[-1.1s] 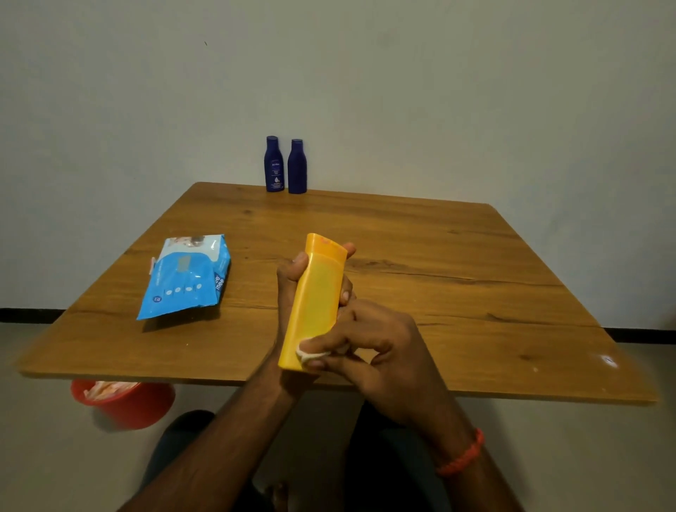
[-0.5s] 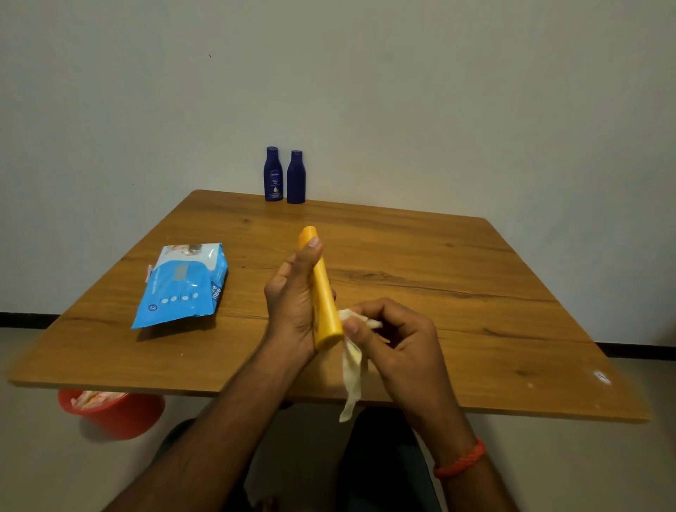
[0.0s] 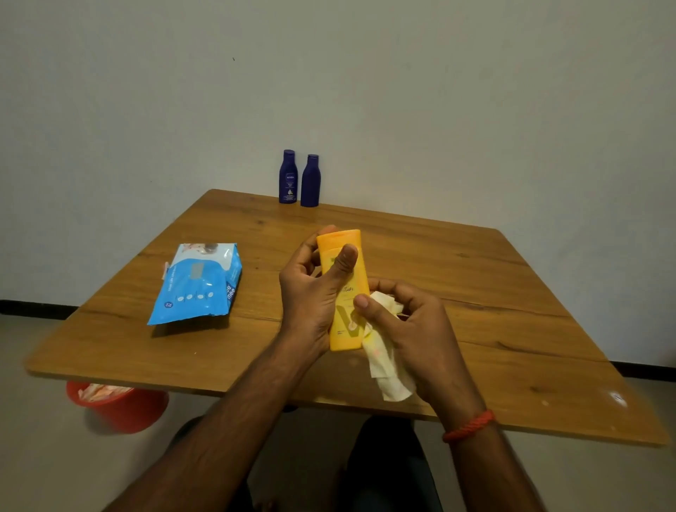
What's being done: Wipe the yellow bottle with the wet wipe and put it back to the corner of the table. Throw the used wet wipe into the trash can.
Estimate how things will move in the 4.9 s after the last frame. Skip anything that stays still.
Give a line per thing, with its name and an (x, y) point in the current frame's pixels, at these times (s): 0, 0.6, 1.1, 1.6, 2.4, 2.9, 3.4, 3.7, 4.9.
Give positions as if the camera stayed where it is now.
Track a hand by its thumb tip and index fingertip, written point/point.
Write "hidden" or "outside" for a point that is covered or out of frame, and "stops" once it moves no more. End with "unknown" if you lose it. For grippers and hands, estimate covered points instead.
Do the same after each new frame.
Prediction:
yellow lotion bottle: (345, 290) (357, 263) (352, 222) (346, 193) (339, 187) stops
white wet wipe: (386, 348) (381, 314) (373, 261) (366, 223) (348, 211) (348, 212) (349, 220) (326, 224) (165, 272)
left hand: (353, 246)/(334, 228) (339, 247)/(351, 249) (340, 213)/(342, 209) (333, 197)/(332, 196) (319, 198)/(312, 194) (323, 203)/(317, 197) (328, 207)/(321, 199) (319, 224)/(316, 199) (157, 268)/(152, 266)
right hand: (360, 298)/(361, 284) (365, 264)/(367, 266) (354, 227)/(360, 224) (348, 197)/(357, 195) (343, 192)/(349, 188) (343, 197)/(350, 189) (345, 204)/(351, 199) (333, 216)/(330, 205) (167, 263)/(169, 254)

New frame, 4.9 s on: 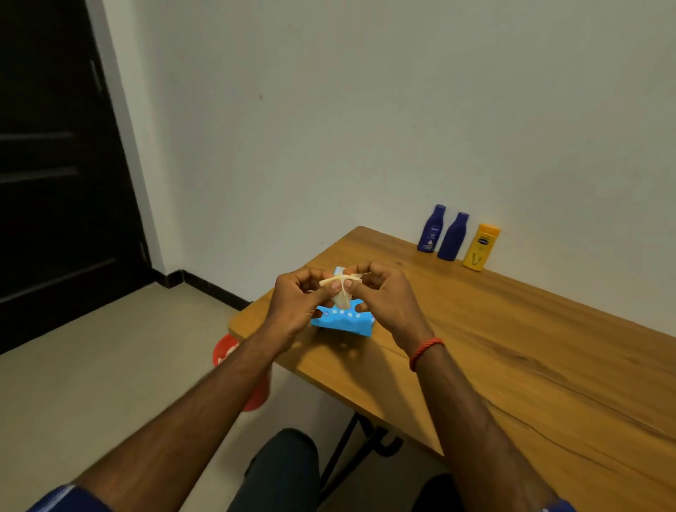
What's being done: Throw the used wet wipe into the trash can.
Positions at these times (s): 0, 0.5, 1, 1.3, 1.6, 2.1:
white wet wipe: (341, 287) (259, 282) (222, 284) (226, 282) (233, 290) (242, 279)
left hand: (338, 283)/(333, 280) (256, 277)/(252, 274) (212, 284)/(211, 278) (215, 287)/(212, 281) (215, 291)/(211, 289) (217, 290)/(215, 290)
right hand: (346, 281)/(347, 274) (256, 281)/(260, 268) (225, 278)/(223, 273) (230, 276)/(229, 272) (234, 285)/(235, 280) (241, 270)/(244, 267)

